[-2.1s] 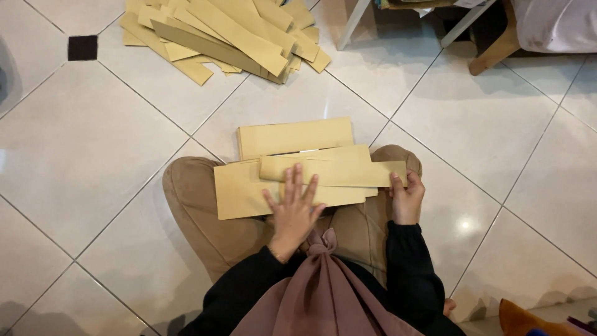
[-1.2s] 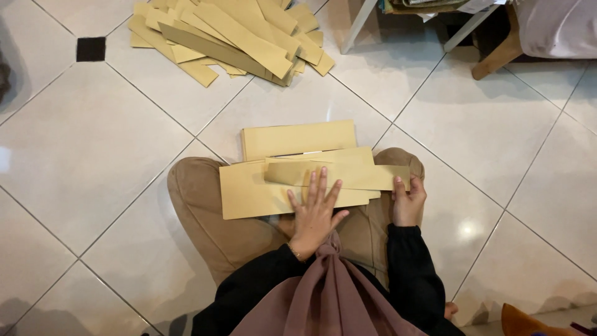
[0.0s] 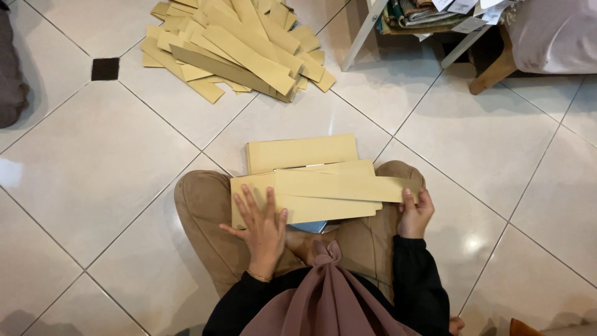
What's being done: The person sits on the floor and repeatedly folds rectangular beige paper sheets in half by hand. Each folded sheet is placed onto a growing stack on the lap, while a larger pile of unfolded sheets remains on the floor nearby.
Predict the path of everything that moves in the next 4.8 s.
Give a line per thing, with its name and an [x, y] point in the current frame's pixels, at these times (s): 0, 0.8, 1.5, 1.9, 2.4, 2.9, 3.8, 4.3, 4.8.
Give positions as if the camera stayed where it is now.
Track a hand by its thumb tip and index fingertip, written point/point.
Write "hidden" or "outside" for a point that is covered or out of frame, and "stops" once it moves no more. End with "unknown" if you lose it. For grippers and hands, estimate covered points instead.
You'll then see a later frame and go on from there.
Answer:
beige paper sheet: [347, 187] [318, 87] [233, 54] stops
beige paper sheet: hidden hidden [298, 195] [307, 185] [311, 191] [311, 186] [324, 190] [317, 191] [318, 188]
stack of beige paper sheets: [304, 203] [304, 203] [304, 203] [307, 186] [315, 192] [315, 188] [317, 177] stops
left hand: [285, 209]/[271, 189] [236, 219]/[232, 207] [239, 217]/[233, 201] [255, 203]/[238, 195] [258, 212]/[239, 196] [253, 214]/[237, 197] [316, 244]/[324, 236] [311, 204]/[310, 202] [308, 186]/[304, 186]
right hand: [407, 190]/[411, 186] [366, 133]/[380, 141] [367, 160]/[380, 146] [367, 176]/[377, 153] [367, 183]/[385, 165] [328, 208]/[323, 197] [336, 200]/[337, 201] [332, 202]/[332, 201] [328, 184]/[328, 182]

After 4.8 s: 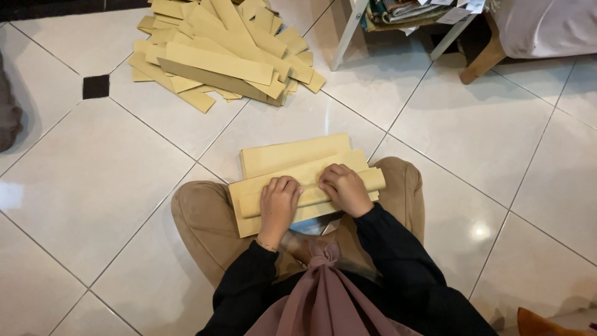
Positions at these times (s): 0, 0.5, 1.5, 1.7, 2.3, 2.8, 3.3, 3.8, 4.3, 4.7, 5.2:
beige paper sheet: [312, 191] [311, 190] [312, 189] [311, 189] [311, 189] [311, 189] [311, 189] [312, 189] [311, 190] [290, 196] [286, 198]
left hand: [302, 190]/[298, 191] [300, 187]/[300, 184] [299, 185]/[299, 183] [299, 184]/[300, 184] [298, 185]/[302, 181] [298, 188]/[301, 186] [302, 193]/[301, 183] [303, 194]/[302, 184] [311, 196]/[316, 186] [298, 202]/[296, 194] [295, 204]/[299, 198]
right hand: [322, 186]/[322, 184] [321, 182]/[320, 180] [320, 182]/[318, 177] [319, 182]/[317, 176] [319, 182]/[318, 179] [319, 182]/[318, 180] [318, 181]/[318, 179] [309, 228]/[315, 200] [321, 226]/[322, 204] [323, 223]/[323, 206] [309, 228]/[309, 207]

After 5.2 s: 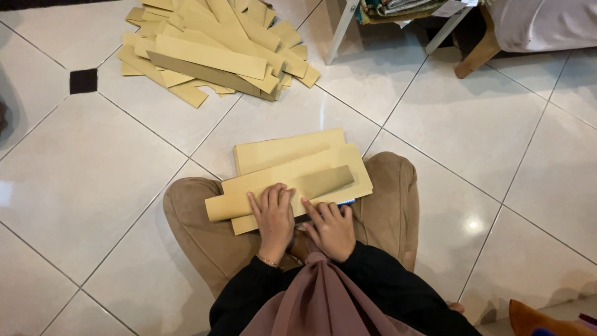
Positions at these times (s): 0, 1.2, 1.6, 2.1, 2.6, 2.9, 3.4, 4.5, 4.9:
beige paper sheet: [280, 194] [282, 192] [301, 188] [316, 179] [318, 178] [326, 179] [333, 180] [390, 182] [343, 123]
left hand: [289, 200]/[293, 194] [293, 198]/[294, 195] [333, 210]/[335, 193] [322, 211]/[322, 191] [288, 208]/[291, 188] [281, 207]/[283, 184] [289, 203]/[289, 184] [284, 200]/[274, 179] [259, 212]/[235, 191]
right hand: [303, 224]/[303, 203] [353, 191]/[362, 177] [365, 182]/[373, 167] [382, 183]/[387, 170] [382, 187]/[394, 168] [395, 186]/[393, 179] [403, 187]/[401, 184] [463, 203]/[467, 204] [406, 152]/[417, 156]

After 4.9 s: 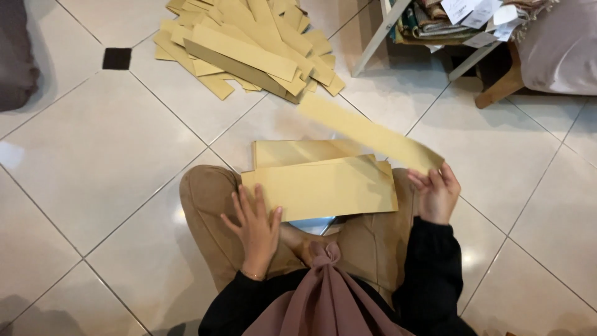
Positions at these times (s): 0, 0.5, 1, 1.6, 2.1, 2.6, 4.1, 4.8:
beige paper sheet: [372, 133] [281, 46] [236, 58] stops
left hand: [279, 208]/[259, 185] [266, 214]/[242, 195] [274, 216]/[257, 193] [259, 213]/[246, 195] [303, 227]/[301, 208] [310, 209]/[297, 213] [304, 183]/[300, 186] [302, 184]/[301, 185]
right hand: [428, 170]/[438, 175] [337, 78]/[341, 70] [323, 213]/[320, 184] [321, 216]/[312, 207] [314, 214]/[314, 208] [331, 211]/[331, 210] [339, 183]/[340, 183] [340, 181]/[342, 180]

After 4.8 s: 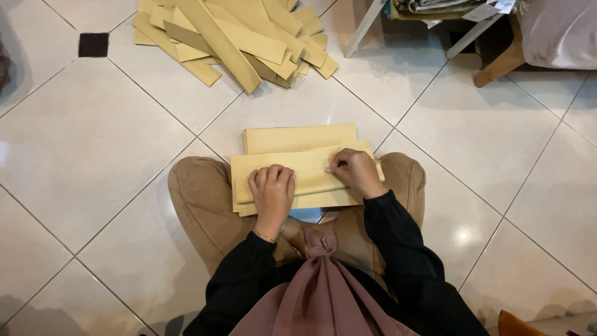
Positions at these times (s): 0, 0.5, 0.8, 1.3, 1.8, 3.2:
beige paper sheet: [310, 182] [309, 182] [309, 179] [308, 182] [308, 181] [288, 187]
right hand: [332, 171]/[334, 170] [330, 171]/[333, 170] [315, 188]/[313, 178] [330, 213]/[345, 180] [301, 229]/[308, 192] [344, 193]/[364, 168]

